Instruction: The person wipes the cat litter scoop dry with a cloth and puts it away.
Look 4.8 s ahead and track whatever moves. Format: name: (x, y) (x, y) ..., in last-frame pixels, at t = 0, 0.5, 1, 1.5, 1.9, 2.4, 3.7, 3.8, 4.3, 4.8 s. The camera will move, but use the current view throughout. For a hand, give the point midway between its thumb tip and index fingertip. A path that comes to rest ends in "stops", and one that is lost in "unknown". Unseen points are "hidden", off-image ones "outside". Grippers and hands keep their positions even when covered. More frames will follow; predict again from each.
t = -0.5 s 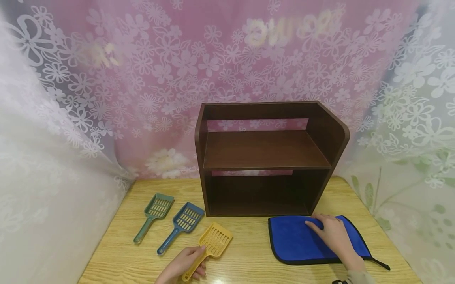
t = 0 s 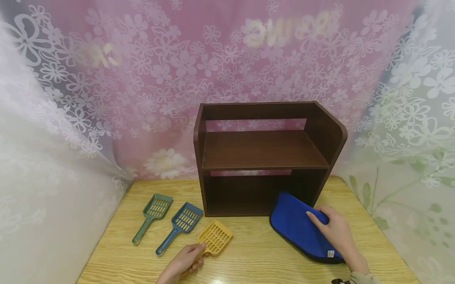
yellow litter scoop: (212, 242) (217, 232) (220, 226) (223, 225) (224, 222) (228, 219) (240, 216) (239, 215) (239, 215) (244, 214)
blue cloth with black trim: (306, 229) (302, 230) (294, 220) (286, 215) (282, 218) (280, 219) (275, 206) (272, 204) (272, 205) (277, 206)
left hand: (213, 248) (216, 241) (220, 233) (221, 231) (224, 230) (228, 226) (240, 219) (239, 219) (245, 219) (247, 219)
right hand: (313, 214) (310, 204) (306, 197) (300, 194) (297, 193) (290, 190) (246, 206) (246, 207) (243, 212) (248, 203)

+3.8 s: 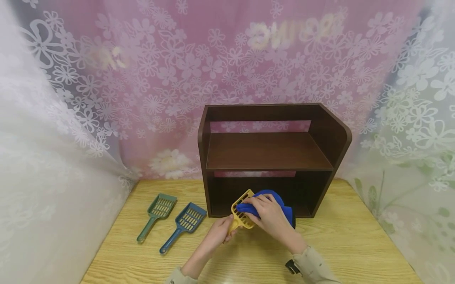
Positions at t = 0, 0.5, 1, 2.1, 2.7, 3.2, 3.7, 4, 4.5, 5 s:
yellow litter scoop: (242, 216) (243, 216) (247, 215) (245, 213) (239, 208) (240, 209) (242, 203) (246, 204) (256, 217) (245, 207)
blue cloth with black trim: (275, 205) (275, 206) (280, 206) (276, 203) (270, 202) (275, 212) (272, 223) (268, 227) stops
right hand: (249, 208) (246, 213) (251, 204) (248, 206) (248, 215) (263, 199) (277, 190) (275, 192) (270, 187) (271, 192)

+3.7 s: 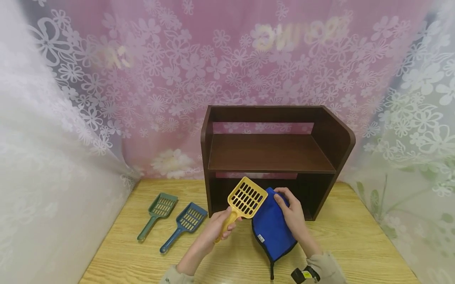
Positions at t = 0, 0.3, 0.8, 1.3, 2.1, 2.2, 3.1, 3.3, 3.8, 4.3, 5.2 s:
yellow litter scoop: (244, 204) (248, 205) (257, 218) (246, 208) (249, 214) (249, 214) (251, 227) (252, 227) (255, 230) (254, 229) (248, 207)
left hand: (241, 213) (245, 216) (250, 226) (242, 217) (242, 221) (243, 222) (243, 229) (243, 230) (248, 229) (244, 230) (243, 217)
right hand: (279, 192) (277, 194) (272, 188) (273, 193) (273, 191) (272, 189) (256, 198) (252, 200) (248, 204) (256, 199) (279, 188)

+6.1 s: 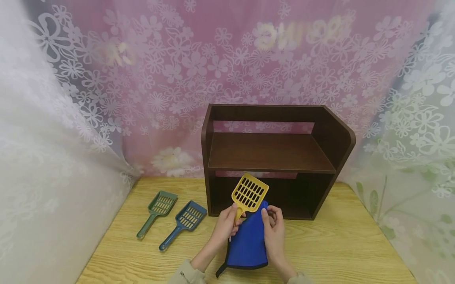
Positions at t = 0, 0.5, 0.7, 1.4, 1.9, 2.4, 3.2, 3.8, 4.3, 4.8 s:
yellow litter scoop: (247, 199) (248, 203) (249, 205) (256, 212) (251, 206) (247, 200) (240, 163) (236, 139) (234, 141) (232, 142)
blue cloth with black trim: (250, 238) (257, 231) (264, 226) (267, 232) (273, 231) (281, 228) (284, 231) (282, 232) stops
left hand: (246, 210) (247, 215) (246, 216) (249, 221) (245, 216) (241, 210) (235, 172) (239, 148) (239, 146) (235, 145)
right hand: (270, 207) (280, 199) (283, 194) (271, 191) (274, 197) (277, 200) (275, 204) (274, 207) stops

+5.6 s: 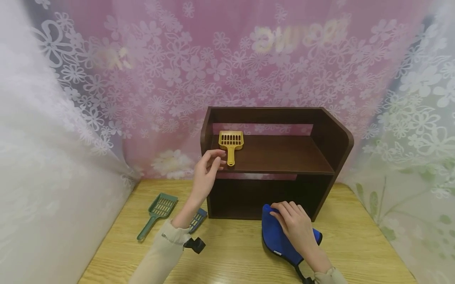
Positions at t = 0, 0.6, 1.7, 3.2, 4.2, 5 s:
blue cloth with black trim: (283, 235) (281, 235) (278, 237) (284, 235) (270, 223) (270, 200)
blue litter scoop: (195, 221) (195, 221) (185, 222) (213, 226) (242, 220) (244, 213)
left hand: (227, 155) (200, 178) (184, 225) (213, 230) (244, 222) (250, 216)
right hand: (276, 209) (274, 209) (272, 211) (278, 206) (257, 197) (249, 208)

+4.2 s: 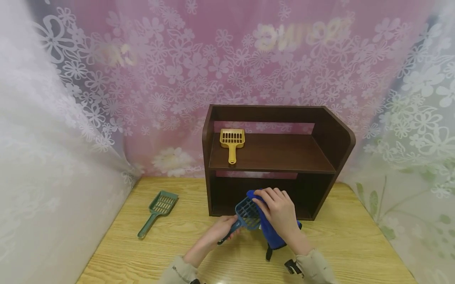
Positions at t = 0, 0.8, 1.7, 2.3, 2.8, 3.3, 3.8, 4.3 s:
blue cloth with black trim: (272, 222) (271, 199) (276, 201) (268, 199) (275, 215) (275, 225) (270, 227) (266, 223)
blue litter scoop: (245, 218) (246, 211) (251, 211) (245, 207) (245, 207) (247, 206) (255, 210) (255, 212)
left hand: (245, 220) (251, 214) (254, 215) (248, 213) (244, 214) (245, 213) (253, 218) (252, 218)
right hand: (258, 196) (251, 206) (261, 192) (254, 210) (271, 201) (285, 197) (281, 194) (276, 189)

